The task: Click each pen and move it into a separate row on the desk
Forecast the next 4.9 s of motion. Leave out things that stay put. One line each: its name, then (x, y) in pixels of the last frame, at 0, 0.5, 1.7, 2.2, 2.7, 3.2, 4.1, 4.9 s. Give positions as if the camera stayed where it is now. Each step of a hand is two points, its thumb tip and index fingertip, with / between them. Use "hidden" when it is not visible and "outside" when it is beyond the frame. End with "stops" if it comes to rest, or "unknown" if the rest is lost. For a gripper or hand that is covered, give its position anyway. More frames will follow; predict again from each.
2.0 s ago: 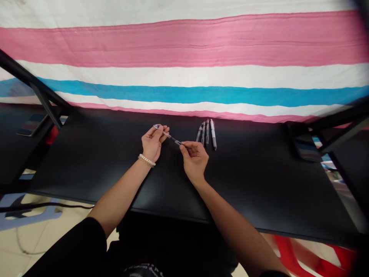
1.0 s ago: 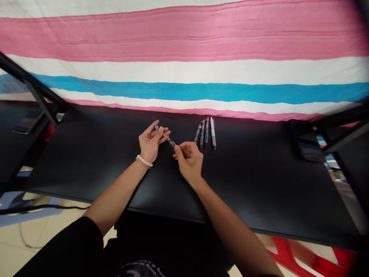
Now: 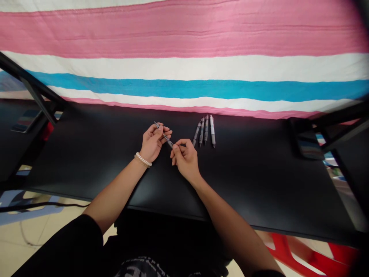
white click pen: (212, 131) (212, 131) (180, 147) (173, 152) (173, 157) (172, 156) (172, 158) (181, 154)
black click pen: (167, 139) (159, 145) (167, 150) (160, 166) (159, 165) (159, 165) (159, 164) (159, 159)
black click pen: (197, 133) (197, 133) (169, 152) (162, 167) (162, 167) (162, 166) (162, 164) (163, 159)
black click pen: (202, 132) (202, 132) (173, 147) (166, 164) (166, 163) (166, 162) (166, 162) (166, 158)
black click pen: (206, 130) (206, 130) (176, 146) (170, 157) (170, 160) (169, 159) (169, 161) (170, 158)
left hand: (165, 125)/(163, 125) (150, 124)/(157, 129) (171, 136)/(173, 131) (175, 141)/(177, 136) (175, 142)/(176, 142) (169, 137)/(167, 136) (172, 139)/(172, 137) (168, 134)/(168, 133)
right hand: (173, 144)/(176, 145) (164, 156)/(164, 150) (169, 163)/(176, 147) (158, 180)/(167, 157) (160, 177)/(164, 165) (159, 177)/(165, 163) (170, 176)/(169, 165) (183, 164)/(186, 158)

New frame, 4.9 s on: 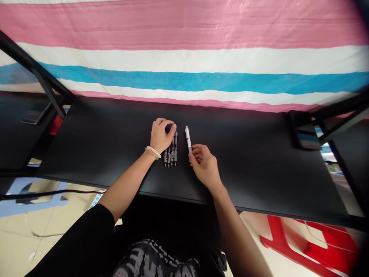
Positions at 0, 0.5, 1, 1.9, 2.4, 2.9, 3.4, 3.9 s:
white click pen: (189, 143) (176, 125) (178, 125) (179, 125) (177, 123) (176, 122) (177, 124) (178, 125)
left hand: (175, 125)/(174, 125) (169, 115)/(169, 115) (170, 116)/(167, 115) (169, 115)/(166, 116) (163, 113)/(161, 115) (162, 113)/(161, 115) (167, 116)/(165, 116) (167, 116)/(166, 117)
right hand: (189, 153)/(191, 148) (185, 132)/(183, 130) (190, 129)/(189, 126) (186, 133)/(188, 125) (189, 132)/(188, 129) (189, 133)/(187, 130) (190, 133)/(188, 131) (191, 133)/(188, 136)

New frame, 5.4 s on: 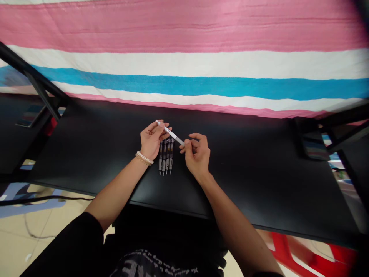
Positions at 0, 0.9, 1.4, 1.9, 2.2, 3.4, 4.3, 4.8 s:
white click pen: (172, 135) (162, 139) (215, 127) stops
black click pen: (171, 156) (171, 156) (171, 156) (176, 153) (183, 137) (176, 137) stops
left hand: (165, 123)/(163, 121) (145, 117)/(159, 121) (151, 116)/(159, 121) (151, 116)/(157, 125) (162, 121)/(162, 124) (163, 122)/(164, 122) stops
right hand: (184, 141)/(189, 136) (172, 150)/(171, 146) (210, 137)/(212, 131) (173, 163)/(176, 164) (185, 145)/(187, 143) (182, 144)/(184, 143) (181, 145)/(190, 136) (182, 146)/(186, 139)

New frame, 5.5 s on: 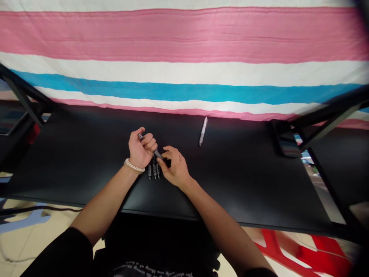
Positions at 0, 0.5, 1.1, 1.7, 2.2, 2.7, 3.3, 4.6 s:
black click pen: (158, 166) (158, 166) (155, 160) (154, 157) (160, 149) (160, 146) (159, 143) (159, 143)
black click pen: (152, 148) (186, 135) stops
left hand: (142, 127)/(143, 133) (131, 121)/(151, 120) (136, 123)/(138, 129) (139, 126)/(138, 131) (159, 130)/(160, 126) (156, 129)/(156, 129) (150, 127)/(151, 125) (149, 127)/(150, 126)
right hand: (159, 159)/(161, 150) (188, 141)/(194, 135) (166, 168)/(162, 169) (162, 165)/(159, 164) (163, 154)/(164, 150) (167, 149)/(164, 145) (169, 148)/(172, 145) (171, 148)/(177, 143)

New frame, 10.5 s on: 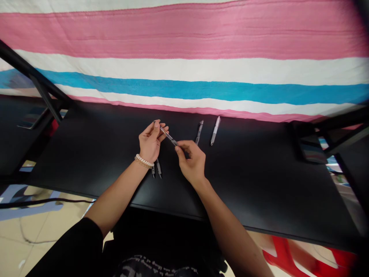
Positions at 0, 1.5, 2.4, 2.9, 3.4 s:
black click pen: (159, 167) (159, 167) (170, 140) (171, 140) (169, 136)
black click pen: (172, 140) (199, 135) (203, 137) stops
right hand: (177, 146)/(179, 143) (198, 141)/(199, 136) (173, 152)/(172, 145) (176, 146)/(171, 144) (176, 146)/(177, 142)

